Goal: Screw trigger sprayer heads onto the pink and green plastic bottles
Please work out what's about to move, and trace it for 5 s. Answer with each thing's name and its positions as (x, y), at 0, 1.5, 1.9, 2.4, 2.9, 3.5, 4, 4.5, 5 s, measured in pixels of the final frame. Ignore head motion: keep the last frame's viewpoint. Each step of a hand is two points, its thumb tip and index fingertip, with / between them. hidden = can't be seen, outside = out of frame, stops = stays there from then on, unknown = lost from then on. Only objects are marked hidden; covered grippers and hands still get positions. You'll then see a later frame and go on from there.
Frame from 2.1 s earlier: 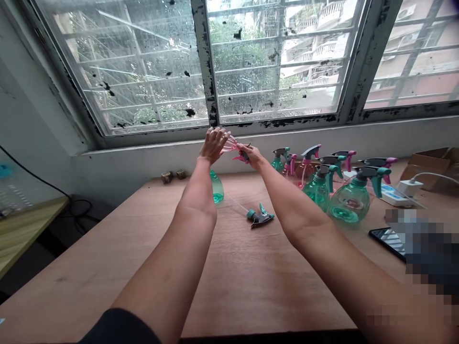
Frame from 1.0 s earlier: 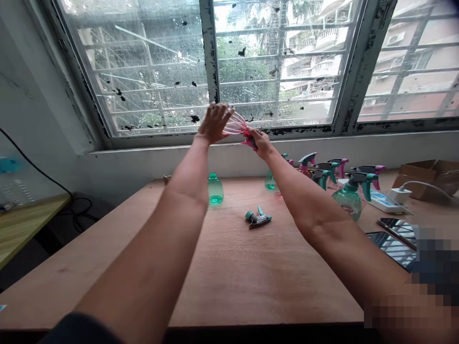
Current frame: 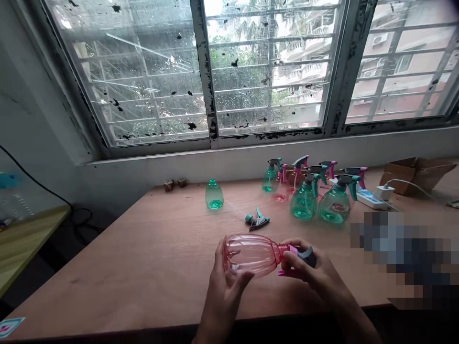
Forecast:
left hand: (248, 267)/(227, 238) (255, 274)/(233, 238) (252, 270)/(234, 236) (255, 274)/(237, 242) (255, 275)/(233, 240) (254, 277)/(232, 238) (254, 274)/(232, 237) (254, 273)/(233, 238) (246, 270)/(235, 243)
right hand: (284, 255)/(282, 252) (285, 264)/(282, 261) (285, 264)/(282, 259) (286, 267)/(284, 261) (285, 266)/(281, 261) (286, 266)/(282, 260) (288, 265)/(282, 260) (287, 265)/(282, 259) (290, 263)/(284, 255)

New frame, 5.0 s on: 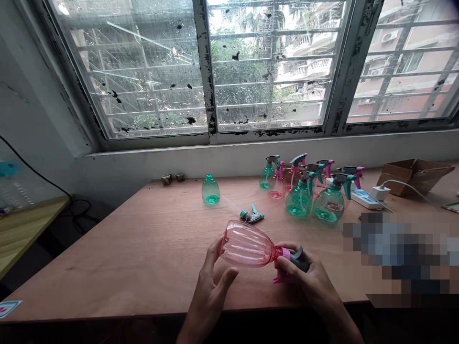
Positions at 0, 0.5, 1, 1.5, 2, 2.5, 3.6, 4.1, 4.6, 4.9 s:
left hand: (235, 263)/(226, 237) (238, 267)/(224, 242) (238, 262)/(229, 239) (243, 267)/(225, 233) (243, 267)/(226, 231) (243, 268)/(225, 231) (245, 270)/(226, 232) (245, 267)/(227, 232) (241, 265)/(225, 233) (239, 260)/(225, 233)

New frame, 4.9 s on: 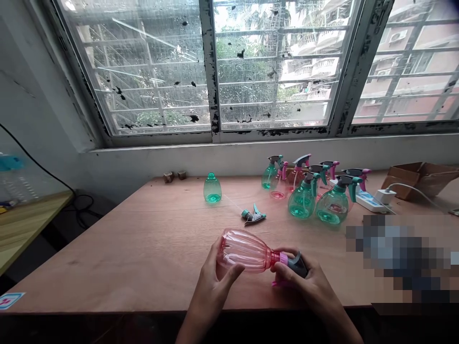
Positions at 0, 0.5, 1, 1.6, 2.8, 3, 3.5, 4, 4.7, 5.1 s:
left hand: (240, 259)/(226, 232) (240, 261)/(228, 232) (243, 264)/(229, 232) (244, 268)/(226, 233) (245, 269)/(227, 233) (245, 266)/(228, 230) (244, 267)/(227, 232) (246, 269)/(228, 230) (245, 268)/(228, 233) (246, 272)/(226, 233)

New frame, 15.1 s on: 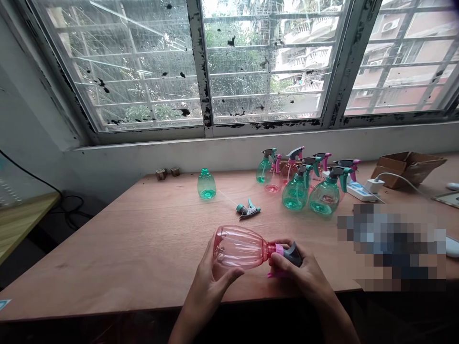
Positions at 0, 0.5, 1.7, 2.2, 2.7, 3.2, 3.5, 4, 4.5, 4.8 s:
left hand: (240, 264)/(221, 228) (239, 264)/(221, 230) (234, 257)/(220, 227) (236, 257)/(223, 227) (238, 259)/(223, 227) (236, 257)/(225, 227) (236, 255)/(226, 227) (236, 258)/(220, 228) stops

